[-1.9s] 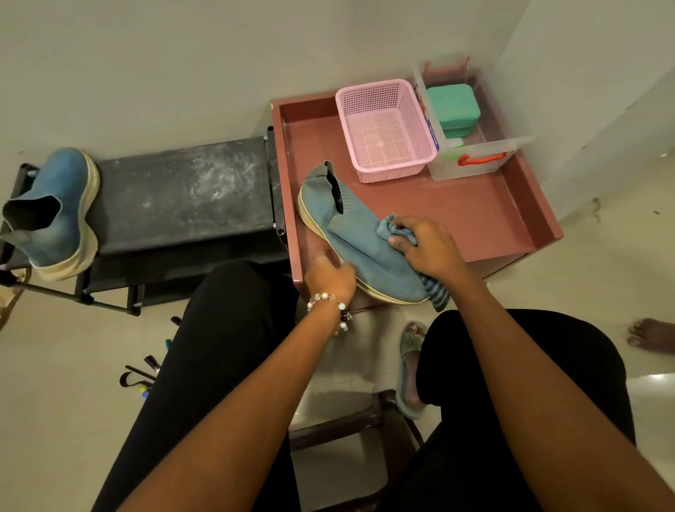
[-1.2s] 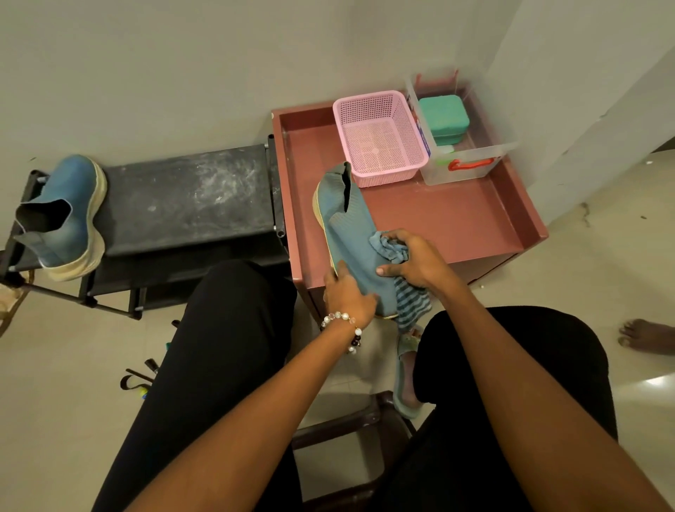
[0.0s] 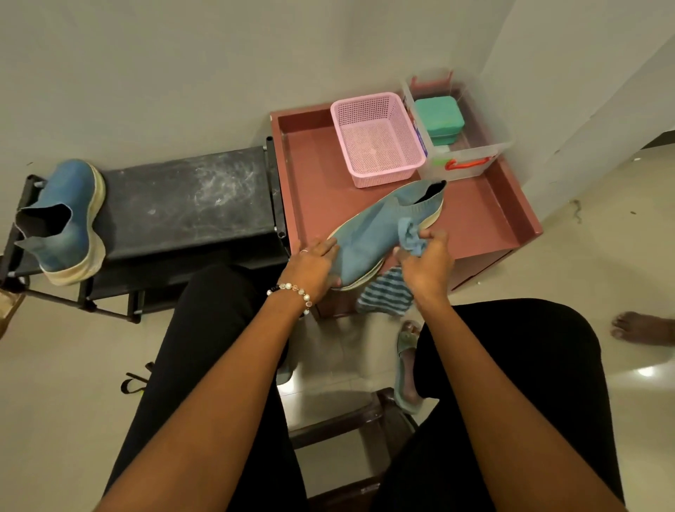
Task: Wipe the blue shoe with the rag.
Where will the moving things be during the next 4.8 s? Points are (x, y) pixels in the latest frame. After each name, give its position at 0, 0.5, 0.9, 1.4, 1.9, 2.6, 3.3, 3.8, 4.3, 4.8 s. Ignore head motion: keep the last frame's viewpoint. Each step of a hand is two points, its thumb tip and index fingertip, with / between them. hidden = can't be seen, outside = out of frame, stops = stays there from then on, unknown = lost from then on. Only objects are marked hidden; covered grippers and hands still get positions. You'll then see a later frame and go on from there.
blue striped rag: (394, 277) (350, 275) (336, 304) (361, 280) (385, 251) (379, 255) (345, 295) (371, 260) (379, 255) (384, 254)
left hand: (342, 279)/(338, 238) (338, 285)/(331, 234) (325, 272)/(331, 233) (336, 285)/(329, 233) (338, 286)/(329, 233) (337, 286)/(328, 232) (327, 281)/(328, 232) (337, 287)/(328, 233) stops
right hand: (395, 250)/(415, 238) (376, 288)/(347, 274) (340, 283)/(331, 259) (369, 276)/(355, 259) (396, 264)/(381, 246) (383, 269)/(370, 251) (358, 292)/(339, 265) (378, 270)/(366, 254) (385, 265)/(375, 250) (399, 262)/(382, 252)

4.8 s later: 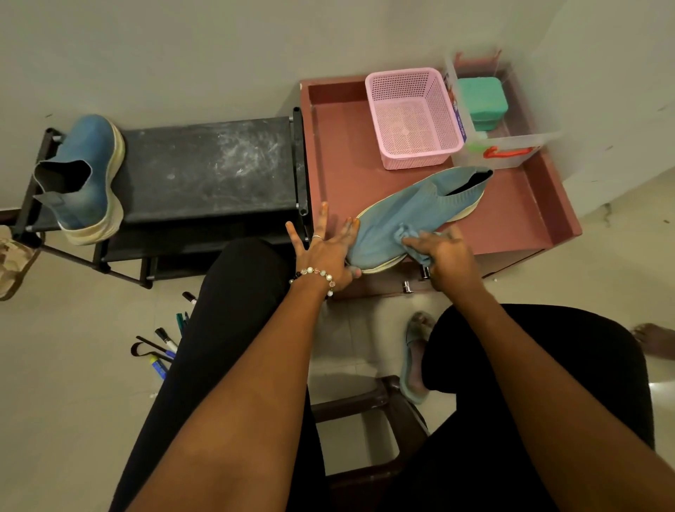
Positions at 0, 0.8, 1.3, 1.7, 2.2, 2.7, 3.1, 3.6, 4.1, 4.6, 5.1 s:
blue striped rag: (411, 242) (388, 256) (419, 231) (372, 265) (368, 280) (426, 230) (378, 274) (404, 241) (419, 237) (365, 283) (390, 247)
left hand: (359, 269)/(354, 214) (357, 270)/(355, 215) (357, 270)/(355, 215) (349, 268)/(356, 215) (354, 268)/(356, 215) (358, 269)/(357, 214) (357, 268)/(356, 214) (359, 268)/(356, 216) (358, 267)/(356, 215) (334, 264)/(355, 214) (360, 269)/(356, 215)
right hand: (427, 252)/(409, 239) (397, 270)/(386, 240) (425, 246)/(418, 227) (392, 282)/(364, 262) (380, 268)/(367, 245) (437, 245)/(424, 222) (391, 270)/(367, 246) (408, 255)/(399, 230) (433, 249)/(413, 229) (376, 272)/(352, 245) (395, 261)/(389, 240)

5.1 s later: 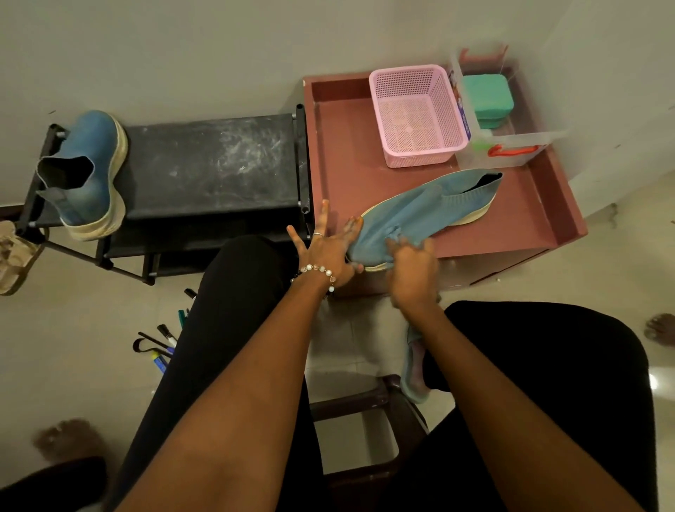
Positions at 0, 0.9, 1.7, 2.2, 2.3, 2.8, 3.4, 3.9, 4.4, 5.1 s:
blue striped rag: (391, 245) (365, 275) (370, 263) (377, 260) (360, 276) (416, 232) (373, 263) (385, 260) (437, 223) (419, 270)
left hand: (361, 267)/(358, 213) (345, 263)/(358, 213) (353, 265)/(358, 214) (359, 266)/(359, 215) (348, 263)/(357, 213) (362, 267)/(359, 214) (357, 266)/(360, 216) (362, 268)/(359, 215) (359, 266)/(360, 211) (362, 241)/(365, 206)
right hand: (397, 260)/(390, 239) (370, 271)/(354, 248) (377, 266)/(361, 241) (387, 265)/(376, 239) (373, 270)/(360, 241) (422, 242)/(412, 224) (381, 267)/(362, 243) (391, 261)/(380, 241) (455, 241)/(436, 217) (420, 241)/(416, 221)

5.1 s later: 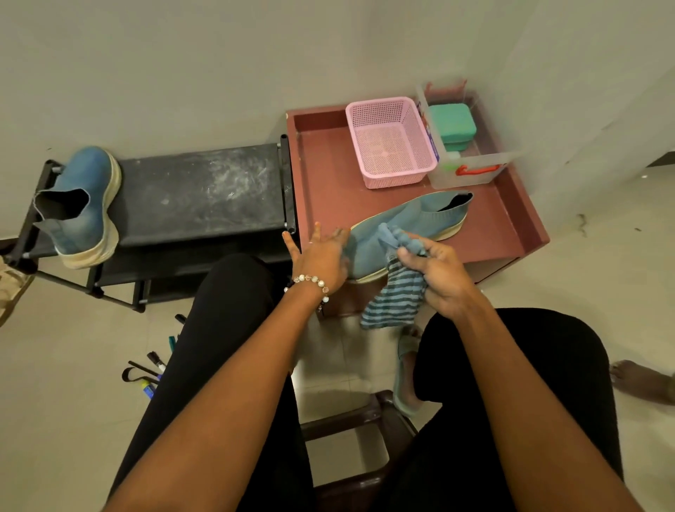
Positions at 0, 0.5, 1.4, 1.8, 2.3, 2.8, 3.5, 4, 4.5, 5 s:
blue slip-on shoe: (406, 227) (419, 223) (403, 228) (399, 220) (394, 225) (397, 225) (401, 222) (398, 217) (396, 204) (404, 206)
blue striped rag: (397, 281) (392, 265) (473, 261) (395, 250) (434, 232) (433, 232) (428, 233) (408, 238) (429, 235) (376, 241)
left hand: (343, 257)/(346, 224) (375, 241)/(375, 244) (387, 282)/(388, 241) (368, 272)/(371, 246) (355, 268)/(363, 254) (349, 262)/(369, 233) (360, 272)/(371, 230) (342, 263)/(356, 220) (349, 249)/(359, 205) (347, 261)/(358, 235)
right hand: (395, 254)/(391, 236) (417, 223)/(397, 243) (484, 246)/(491, 238) (385, 285)/(384, 269) (408, 257)/(420, 227) (433, 258)/(427, 233) (412, 271)/(415, 225) (409, 283)/(403, 247) (442, 232)/(441, 215) (381, 258)/(373, 236)

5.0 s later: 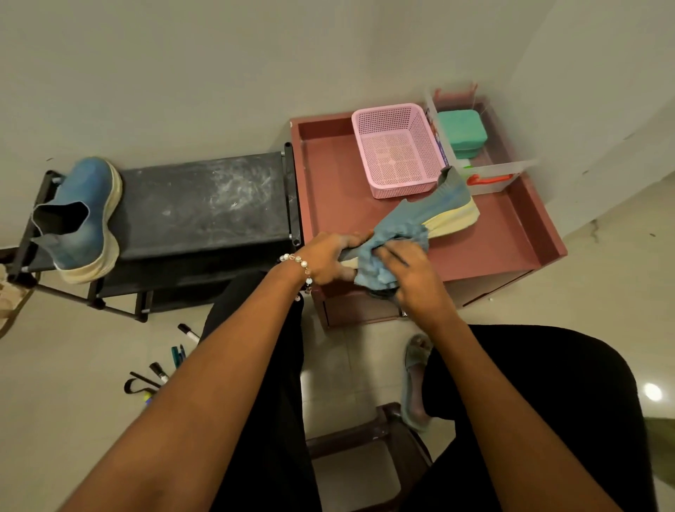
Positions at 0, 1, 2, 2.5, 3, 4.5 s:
blue slip-on shoe: (416, 220) (406, 222) (398, 223) (407, 221) (401, 218) (398, 242)
blue striped rag: (386, 255) (434, 225) (438, 219) (469, 242) (450, 212) (451, 232)
left hand: (355, 277)/(367, 249) (354, 269)/(374, 235) (367, 255)/(384, 213) (365, 252)/(383, 213) (367, 249)/(379, 220) (358, 262)/(368, 231)
right hand: (391, 274)/(382, 250) (433, 243)/(433, 225) (423, 259)/(437, 228) (481, 250)/(484, 226) (460, 217)/(464, 190) (449, 246)/(448, 229)

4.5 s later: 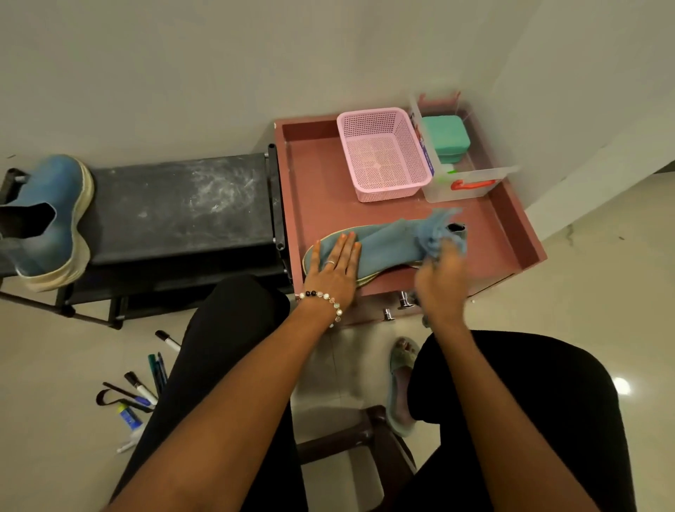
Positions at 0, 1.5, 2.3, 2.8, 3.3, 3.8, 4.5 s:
blue striped rag: (437, 236) (396, 265) (430, 257) (408, 269) (387, 262) (410, 259) (390, 262)
left hand: (344, 267)/(354, 235) (348, 277)/(353, 240) (350, 280)/(353, 239) (347, 279)/(352, 241) (336, 285)/(351, 241) stops
right hand: (435, 251)/(433, 234) (408, 283)/(383, 266) (445, 271)/(429, 250) (422, 275)/(400, 259) (379, 287)/(365, 270) (390, 268)/(387, 252) (382, 281)/(369, 266)

